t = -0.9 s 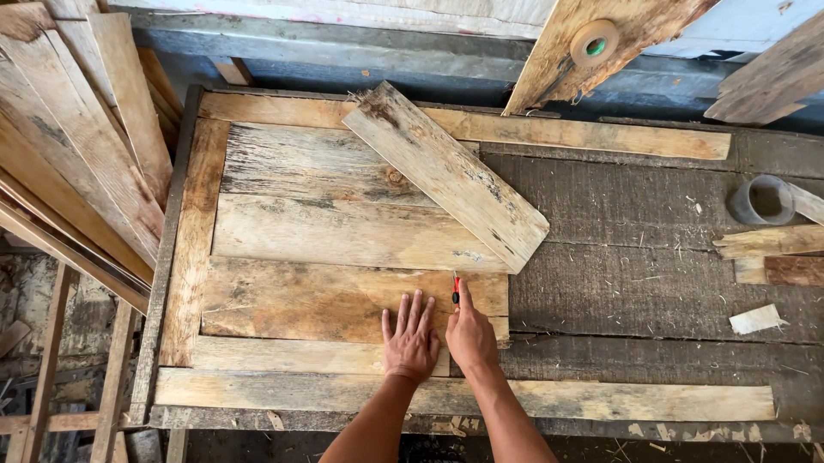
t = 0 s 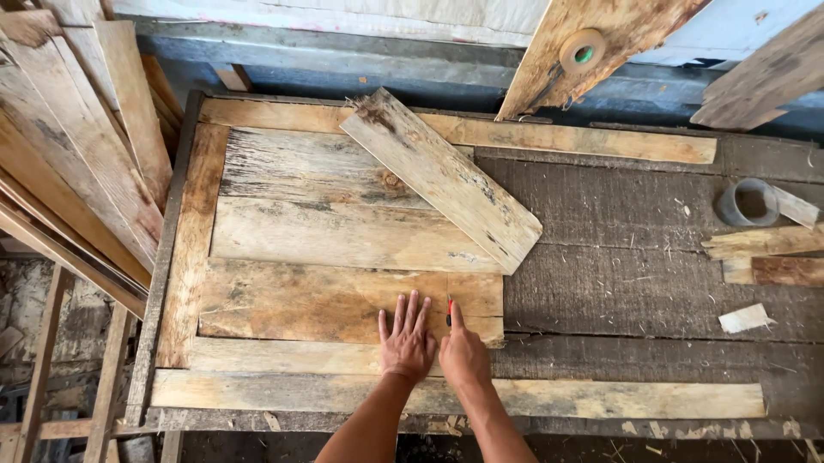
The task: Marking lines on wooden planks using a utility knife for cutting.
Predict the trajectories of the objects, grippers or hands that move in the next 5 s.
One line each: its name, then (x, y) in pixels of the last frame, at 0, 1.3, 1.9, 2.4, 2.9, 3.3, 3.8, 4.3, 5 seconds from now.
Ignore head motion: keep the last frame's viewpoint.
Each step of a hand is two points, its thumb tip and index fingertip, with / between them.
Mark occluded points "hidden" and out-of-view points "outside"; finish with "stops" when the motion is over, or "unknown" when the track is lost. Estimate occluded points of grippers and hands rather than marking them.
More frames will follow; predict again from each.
red utility knife: (449, 314) (503, 282) (501, 278) (484, 283) (473, 294) (452, 295) (450, 295) (448, 306) (448, 324)
right hand: (447, 333)/(460, 300) (495, 293)/(504, 291) (500, 293)/(504, 287) (481, 295)/(486, 294) (467, 309)/(479, 288) (452, 318)/(462, 282) (450, 316)/(461, 282) (448, 327)/(459, 293) (447, 350)/(459, 313)

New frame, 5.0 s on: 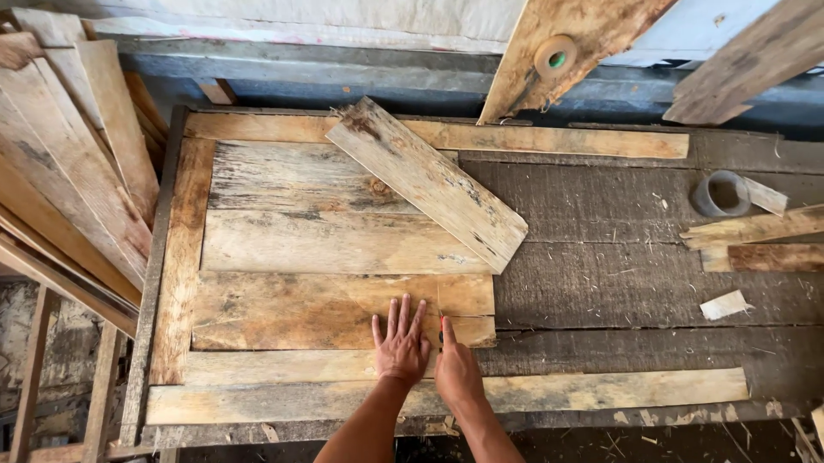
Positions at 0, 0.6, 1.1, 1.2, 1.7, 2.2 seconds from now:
red utility knife: (442, 332) (443, 298) (446, 297) (444, 297) (442, 297) (444, 316)
right hand: (442, 357)/(452, 320) (445, 317)/(454, 284) (445, 315)/(455, 281) (444, 317)/(455, 284) (443, 319)/(453, 285) (443, 336)/(454, 302)

